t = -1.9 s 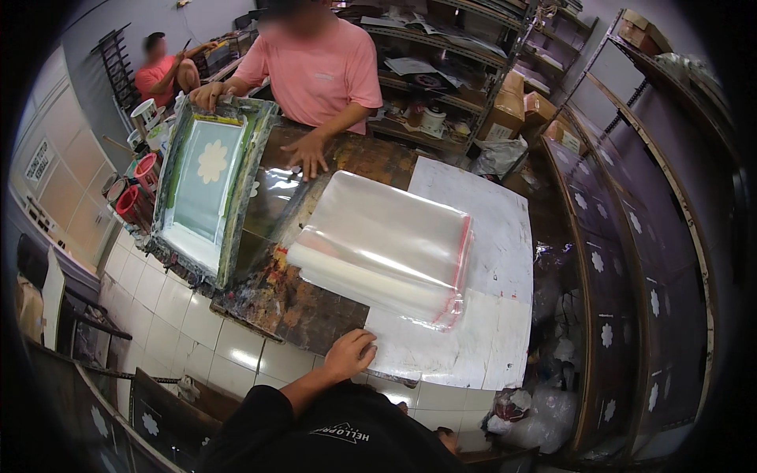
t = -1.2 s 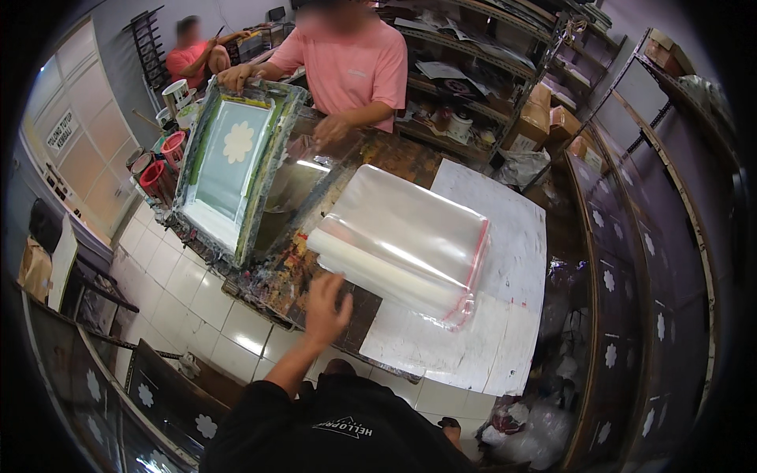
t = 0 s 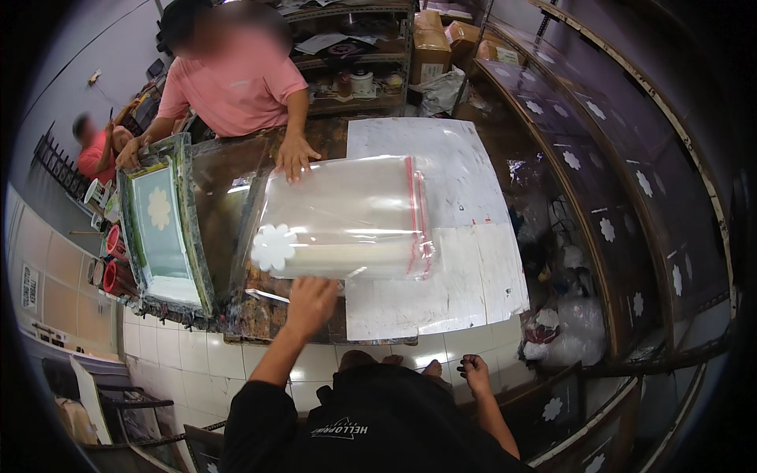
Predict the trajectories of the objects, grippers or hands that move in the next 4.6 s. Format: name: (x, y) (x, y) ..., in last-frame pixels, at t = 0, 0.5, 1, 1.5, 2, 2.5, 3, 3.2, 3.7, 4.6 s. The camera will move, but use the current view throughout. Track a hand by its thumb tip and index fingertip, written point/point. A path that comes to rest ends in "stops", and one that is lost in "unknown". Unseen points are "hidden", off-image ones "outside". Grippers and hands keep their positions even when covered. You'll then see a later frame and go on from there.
clear plastic bag with white flower print: (296, 234) (373, 280) (542, 360) (591, 434) (584, 465) (585, 465) (588, 464) (595, 461) stops
left hand: (334, 294)/(338, 278) (421, 352)/(428, 331) (465, 370)/(476, 349) (460, 377)/(467, 370) (439, 375)/(438, 370) (430, 373)/(430, 368) (430, 373)/(429, 366) (432, 373)/(430, 366) (433, 373)/(434, 368) (425, 363)/(435, 355)
right hand: (464, 361)/(462, 357) (435, 321)/(428, 304) (589, 390)/(593, 373) outside outside outside outside outside (590, 457)/(594, 454) unknown

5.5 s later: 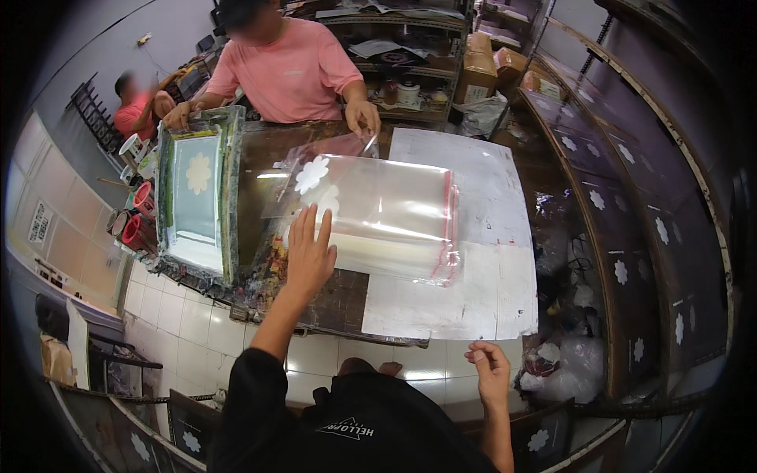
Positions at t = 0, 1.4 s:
clear plastic bag with white flower print: (322, 189) (580, 355)
left hand: (331, 248)/(329, 213) (462, 415)/(486, 399)
right hand: (476, 352)/(474, 345) (526, 378)/(529, 362)

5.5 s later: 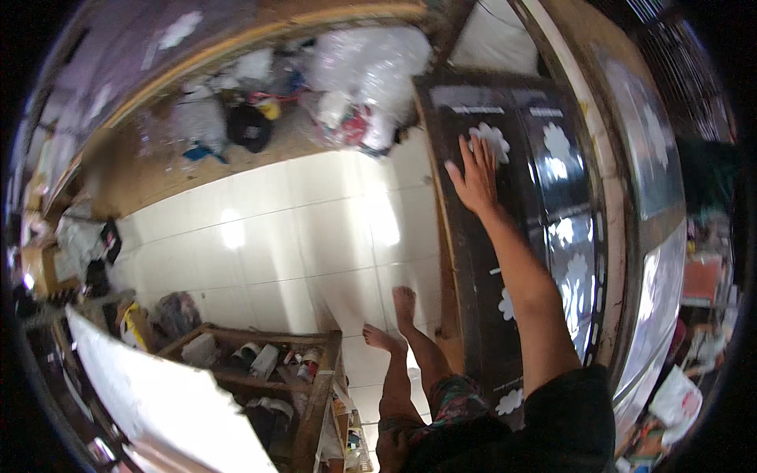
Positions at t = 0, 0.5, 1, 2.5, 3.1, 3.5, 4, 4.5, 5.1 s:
clear plastic bag with white flower print: hidden hidden hidden outside outside outside outside (382, 471) (406, 326)
right hand: (449, 167)/(463, 139) (395, 349)/(392, 338) (396, 325)/(398, 314) (412, 370)/(409, 357) (410, 351)/(409, 339) (377, 406)/(374, 394) outside (522, 449)/(499, 444) (478, 277)/(456, 256)

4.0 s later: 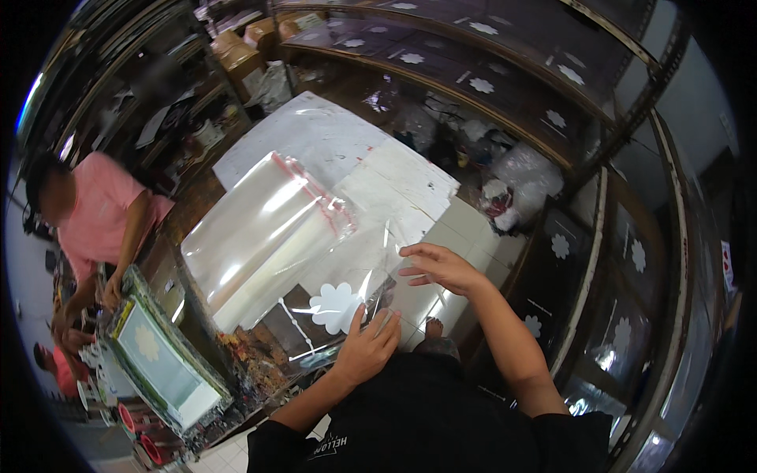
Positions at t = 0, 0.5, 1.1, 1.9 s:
clear plastic bag with white flower print: (337, 287) (475, 276) (483, 279) (551, 253)
left hand: (390, 341)/(395, 324) (427, 346)/(435, 324) (392, 296)/(394, 275) (381, 299)/(373, 286)
right hand: (415, 257)/(403, 252) (551, 278)/(545, 263) (531, 274)/(527, 259) (557, 290)/(558, 292)

